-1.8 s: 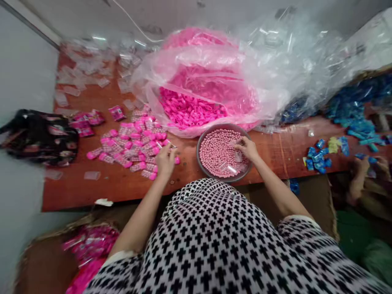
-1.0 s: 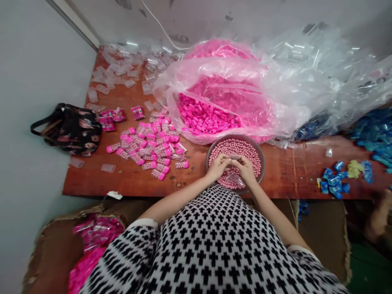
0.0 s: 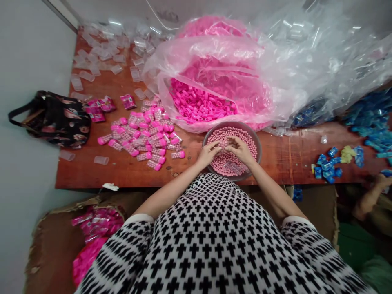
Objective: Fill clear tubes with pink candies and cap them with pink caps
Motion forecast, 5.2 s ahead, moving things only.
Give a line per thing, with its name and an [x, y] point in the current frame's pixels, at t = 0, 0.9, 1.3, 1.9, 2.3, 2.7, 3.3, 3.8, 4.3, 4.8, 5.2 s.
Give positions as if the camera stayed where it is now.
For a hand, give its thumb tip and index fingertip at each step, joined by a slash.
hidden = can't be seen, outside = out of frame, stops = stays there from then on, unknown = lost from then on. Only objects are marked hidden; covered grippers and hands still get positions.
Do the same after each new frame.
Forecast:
clear plastic tube: [223, 145] [200, 143] [201, 137] [209, 151] [203, 142] [207, 149] [195, 146] hidden hidden hidden hidden
pink cap: hidden [205, 117] [211, 121] [213, 149] [208, 139] [213, 147] [201, 143] hidden hidden hidden hidden
clear plastic tube: hidden hidden hidden hidden hidden hidden hidden [242, 158] [227, 150] [217, 147] [225, 147]
left hand: [221, 148]/[222, 142] [202, 146]/[205, 143] [201, 139]/[203, 135] [212, 150]/[214, 147] [206, 143]/[208, 138] [210, 149]/[211, 144] [195, 145]/[198, 141] [204, 148]/[206, 144] [227, 152]/[229, 147] [216, 153]/[217, 143] [224, 151]/[226, 146]
right hand: [225, 149]/[224, 140] [207, 120]/[206, 121] [207, 118]/[205, 112] [215, 152]/[213, 152] [219, 148]/[213, 138] [217, 140]/[211, 143] [205, 141]/[202, 139] [241, 158]/[246, 155] [234, 147]/[232, 145] [221, 151]/[221, 146] [227, 151]/[224, 145]

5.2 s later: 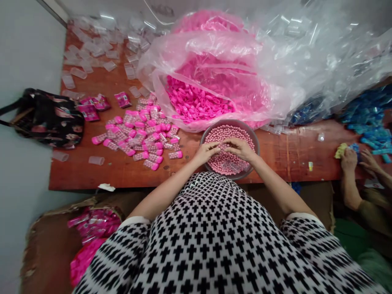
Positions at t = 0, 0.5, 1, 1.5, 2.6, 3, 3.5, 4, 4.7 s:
clear plastic tube: [222, 146] [212, 147] [203, 146] [206, 140] [213, 146] [211, 146] [199, 141] [188, 136] [188, 136]
pink cap: hidden hidden [203, 115] [210, 136] [220, 145] [216, 142] [199, 138] [184, 133] [184, 133]
clear plastic tube: hidden hidden hidden hidden hidden hidden [233, 165] [215, 155] [221, 146]
left hand: [222, 150]/[224, 144] [212, 149]/[213, 145] [199, 144]/[201, 141] [203, 140]/[204, 135] [211, 149]/[212, 145] [208, 146]/[211, 141] [192, 145]/[191, 137] [216, 155]/[219, 151] [219, 149]/[222, 144]
right hand: [224, 150]/[221, 144] [221, 135]/[220, 131] [199, 112]/[199, 114] [205, 137]/[206, 135] [217, 143]/[211, 146] [209, 136]/[205, 144] [234, 168]/[238, 164] [237, 145]/[236, 145] [223, 152]/[222, 142]

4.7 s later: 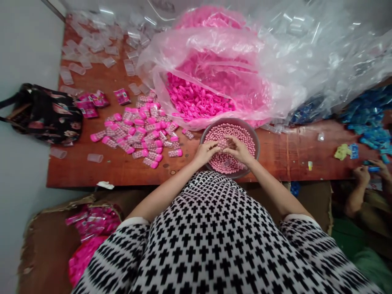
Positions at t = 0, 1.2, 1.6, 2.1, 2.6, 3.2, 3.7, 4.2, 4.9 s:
clear plastic tube: [222, 145] [197, 140] [190, 130] [202, 133] [208, 135] [213, 141] [216, 146] [214, 147] hidden
pink cap: hidden [198, 113] [206, 105] [210, 130] [217, 134] [219, 139] [221, 145] [221, 147] hidden
left hand: [220, 148]/[222, 143] [200, 142]/[202, 138] [190, 129]/[191, 128] [201, 130]/[201, 130] [208, 137]/[210, 133] [216, 145]/[218, 139] [220, 149]/[222, 144] [215, 150]/[217, 146] [184, 133]/[184, 126]
right hand: [223, 150]/[223, 140] [198, 116]/[199, 113] [205, 105]/[207, 100] [211, 135]/[211, 128] [215, 141]/[220, 139] [219, 144]/[218, 136] [220, 151]/[220, 147] [225, 147]/[222, 142] [221, 158]/[220, 151]

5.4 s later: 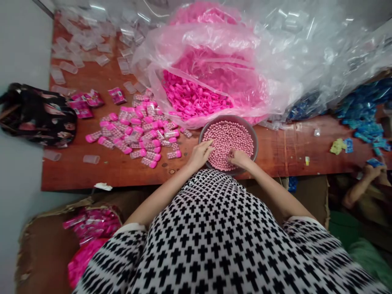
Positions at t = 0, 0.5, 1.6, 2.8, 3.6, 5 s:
clear plastic tube: [229, 157] [210, 144] [219, 142] [221, 143] [206, 141] [207, 133]
pink cap: hidden hidden hidden hidden [218, 100] [211, 130]
right hand: [228, 159]/[230, 154] [218, 146]/[213, 144] [220, 139]/[216, 136] [225, 146]/[222, 138] [219, 103]/[216, 104] [213, 133]/[210, 130]

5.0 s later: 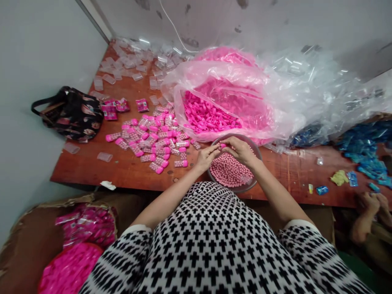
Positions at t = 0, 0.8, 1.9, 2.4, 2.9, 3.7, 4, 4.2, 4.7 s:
clear plastic tube: [218, 147] [220, 152] [218, 154] [185, 143] hidden hidden hidden hidden hidden
pink cap: [223, 145] [224, 151] [223, 154] [191, 143] hidden hidden hidden hidden hidden
clear plastic tube: hidden hidden hidden [248, 176] [241, 167] [216, 153] [228, 154] [228, 157] [220, 156]
left hand: [220, 151]/[222, 146] [223, 153]/[225, 151] [220, 154]/[223, 150] [189, 146]/[189, 138] [238, 168]/[240, 166] [216, 155]/[216, 151] [225, 157]/[226, 154] [228, 158]/[228, 154] [223, 161]/[220, 158]
right hand: [224, 148]/[221, 145] [224, 154]/[224, 153] [221, 149]/[217, 151] [246, 171]/[248, 170] [240, 170]/[239, 166] [222, 158]/[219, 150] [229, 159]/[229, 150] [233, 160]/[230, 152] [233, 159]/[231, 158]

